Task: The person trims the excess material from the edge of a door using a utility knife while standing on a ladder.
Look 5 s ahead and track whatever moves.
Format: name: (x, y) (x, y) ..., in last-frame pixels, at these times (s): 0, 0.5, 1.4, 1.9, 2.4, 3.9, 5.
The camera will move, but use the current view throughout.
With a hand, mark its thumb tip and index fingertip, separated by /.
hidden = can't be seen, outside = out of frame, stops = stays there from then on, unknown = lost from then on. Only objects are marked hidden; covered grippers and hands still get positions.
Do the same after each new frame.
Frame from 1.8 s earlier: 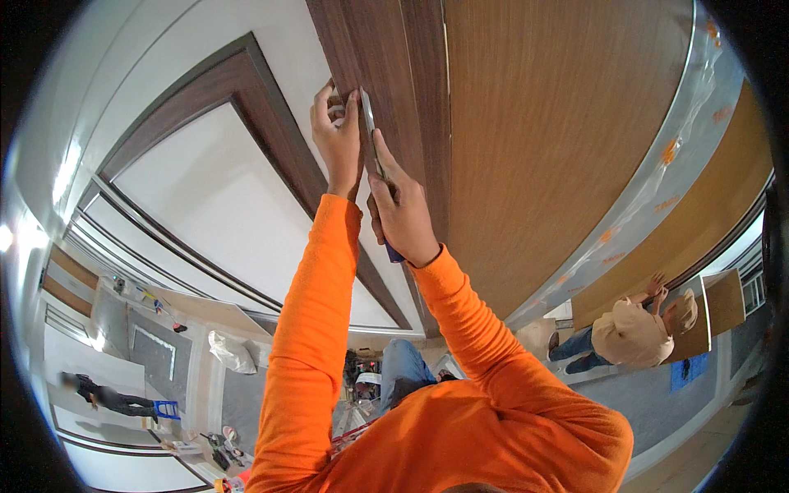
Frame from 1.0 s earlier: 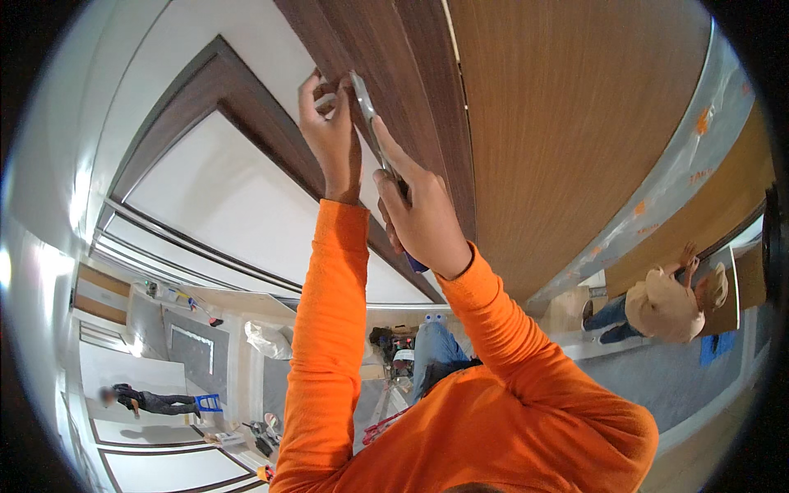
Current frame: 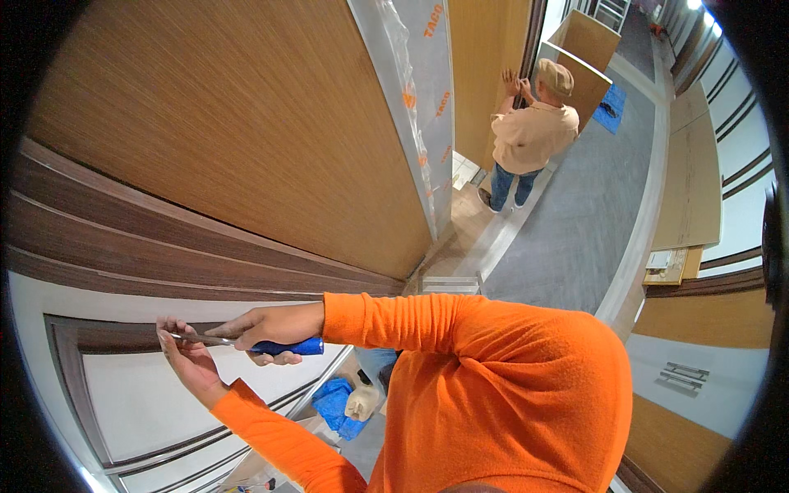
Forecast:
blue-handled chisel: (242, 343) (241, 291) (169, 279) (166, 289) (168, 286) (147, 317) (138, 317)
left hand: (159, 334)/(161, 318) (182, 328)/(183, 318) (147, 263)/(116, 279) (154, 259)/(127, 271) (151, 257)/(124, 273) (140, 306)/(160, 305) (135, 309)/(147, 302)
right hand: (240, 346)/(209, 334) (257, 280)/(229, 288) (131, 273)/(115, 260) (130, 273)/(116, 262) (116, 264)/(107, 262) (148, 262)/(122, 254) (165, 377)/(130, 326)

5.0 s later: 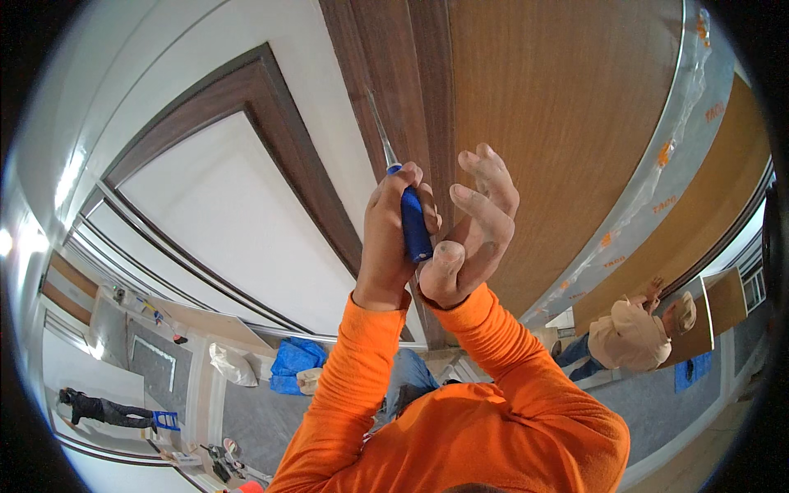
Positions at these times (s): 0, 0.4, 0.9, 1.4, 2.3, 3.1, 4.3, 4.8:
left hand: (408, 170)/(419, 179) (407, 169)/(419, 178) (410, 156)/(423, 176) (407, 157)/(422, 175) (410, 166)/(421, 184) (406, 177)/(420, 196) (410, 172)/(422, 188) (410, 174)/(423, 187)
right hand: (440, 257)/(454, 190) (437, 244)/(449, 180) (432, 209)/(470, 141) (482, 286)/(505, 164) (449, 254)/(465, 153) (482, 276)/(482, 182) (461, 283)/(503, 167) (454, 274)/(507, 156)

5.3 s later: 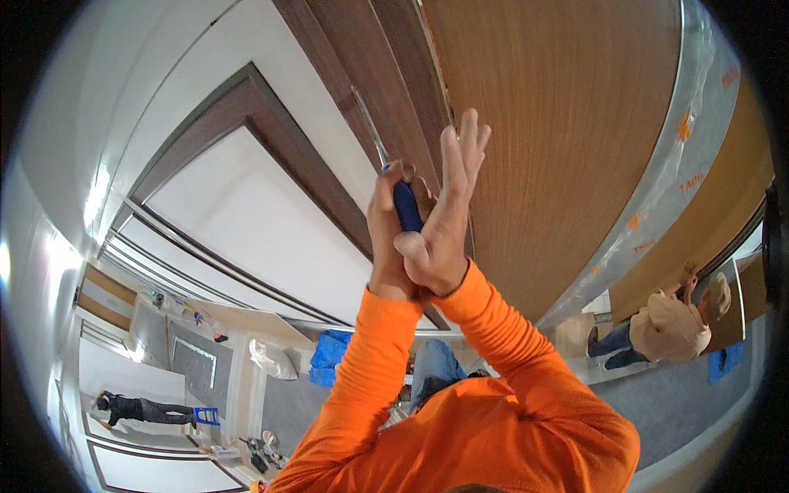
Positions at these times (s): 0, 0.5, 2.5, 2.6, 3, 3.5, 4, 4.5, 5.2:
blue-handled chisel: (388, 171) (387, 176) (388, 174) (387, 174) (400, 204) (462, 249) (399, 175) stops
left hand: (389, 170)/(404, 181) (391, 175)/(407, 187) (388, 163)/(401, 177) (389, 166)/(401, 180) (408, 215)/(421, 221) (345, 147)/(327, 139) (356, 136)/(339, 114) (355, 139)/(339, 114) (355, 144)/(337, 121)
right hand: (406, 282)/(469, 147) (436, 283)/(474, 151) (406, 284)/(449, 125) (406, 292)/(453, 130) (457, 284)/(472, 193) (451, 267)/(459, 238) (405, 202)/(401, 166) (411, 195)/(401, 161) (410, 195)/(399, 166)

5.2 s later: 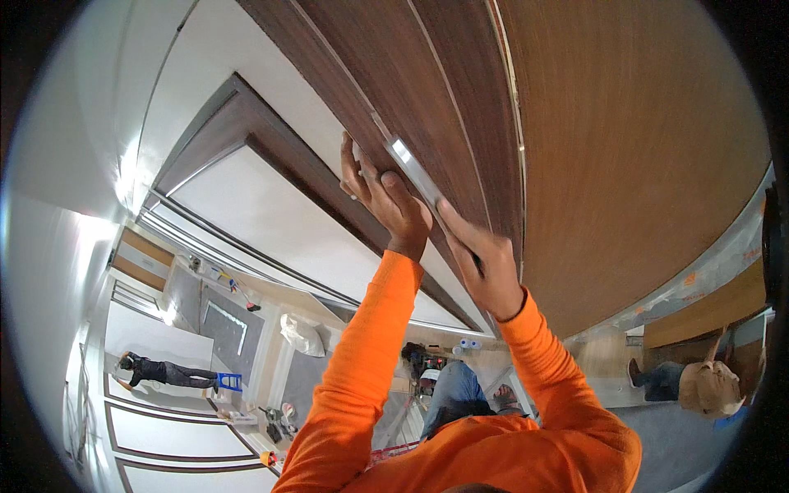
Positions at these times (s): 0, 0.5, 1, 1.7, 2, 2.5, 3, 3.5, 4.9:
blue-handled chisel: (445, 210) (476, 240) (450, 238) (423, 210) (418, 216) (412, 218) (429, 228) (414, 246) (465, 315)
left hand: (386, 177)/(367, 135) (392, 166)/(361, 132) (397, 127)/(348, 108) (377, 122)/(366, 112) (379, 112)/(357, 107) (369, 104)/(352, 103) (379, 100)/(354, 102) (404, 109)/(369, 103) (395, 99)/(341, 93)
right hand: (455, 243)/(445, 205) (471, 265)/(474, 213) (446, 240)/(452, 187) (415, 204)/(417, 150) (412, 207)/(410, 151) (404, 205)/(406, 146) (415, 185)/(404, 139) (380, 177)/(381, 121) (454, 275)/(457, 225)

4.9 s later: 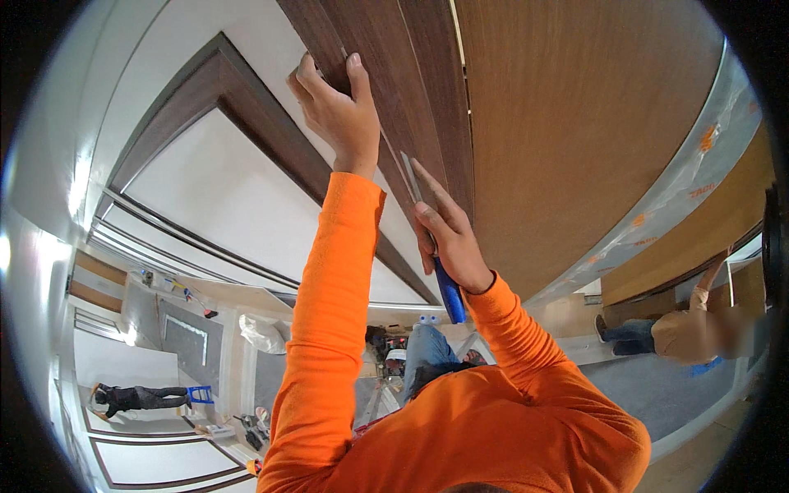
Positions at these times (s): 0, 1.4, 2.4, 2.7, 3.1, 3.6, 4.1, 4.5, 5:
blue-handled chisel: (433, 244) (380, 147) (388, 163) (383, 161) (378, 160) (383, 159) (399, 160) (390, 147) (393, 146)
left hand: (360, 58)/(313, 54) (335, 139)/(362, 139) (400, 183)/(421, 182) (385, 178)/(414, 163) (368, 176)/(407, 171) (374, 179)/(410, 167) (400, 186)/(421, 156) (369, 142)/(402, 146) (374, 144)/(405, 147)
right hand: (418, 205)/(415, 165) (354, 88)/(363, 52) (458, 189)/(472, 102) (412, 232)/(418, 155) (399, 237)/(399, 161) (413, 228)/(395, 170) (424, 213)/(417, 172) (407, 205)/(407, 178) (432, 218)/(441, 173)

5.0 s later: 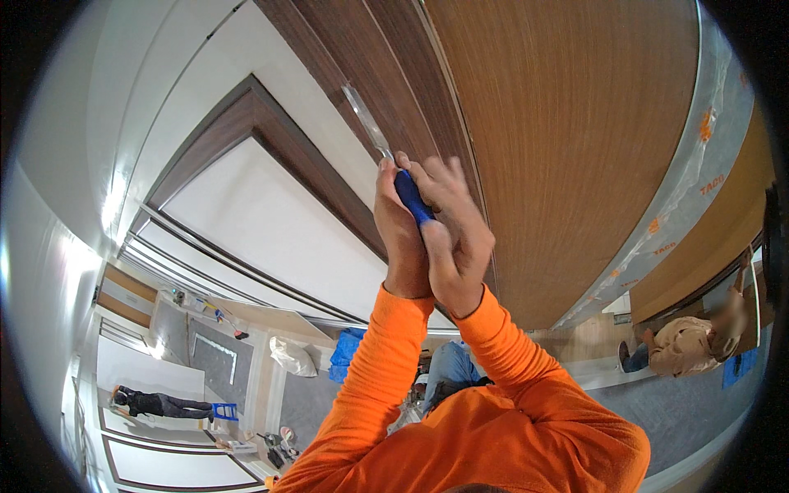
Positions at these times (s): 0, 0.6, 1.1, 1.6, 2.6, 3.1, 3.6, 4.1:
blue-handled chisel: (392, 166) (392, 169) (313, 198) (388, 173) (389, 168) (386, 168) (385, 168) (376, 159)
left hand: (379, 165)/(406, 167) (378, 158)/(405, 165) (302, 181)/(326, 186) (380, 162)/(398, 160) (375, 151)/(400, 153) (375, 148)/(398, 151) (371, 149)/(393, 149) (364, 148)/(389, 156)
right hand: (424, 222)/(429, 185) (486, 261)/(520, 134) (436, 283)/(439, 162) (425, 251)/(436, 164) (443, 314)/(511, 134) (419, 323)/(482, 137) (423, 288)/(461, 119) (379, 280)/(421, 119)

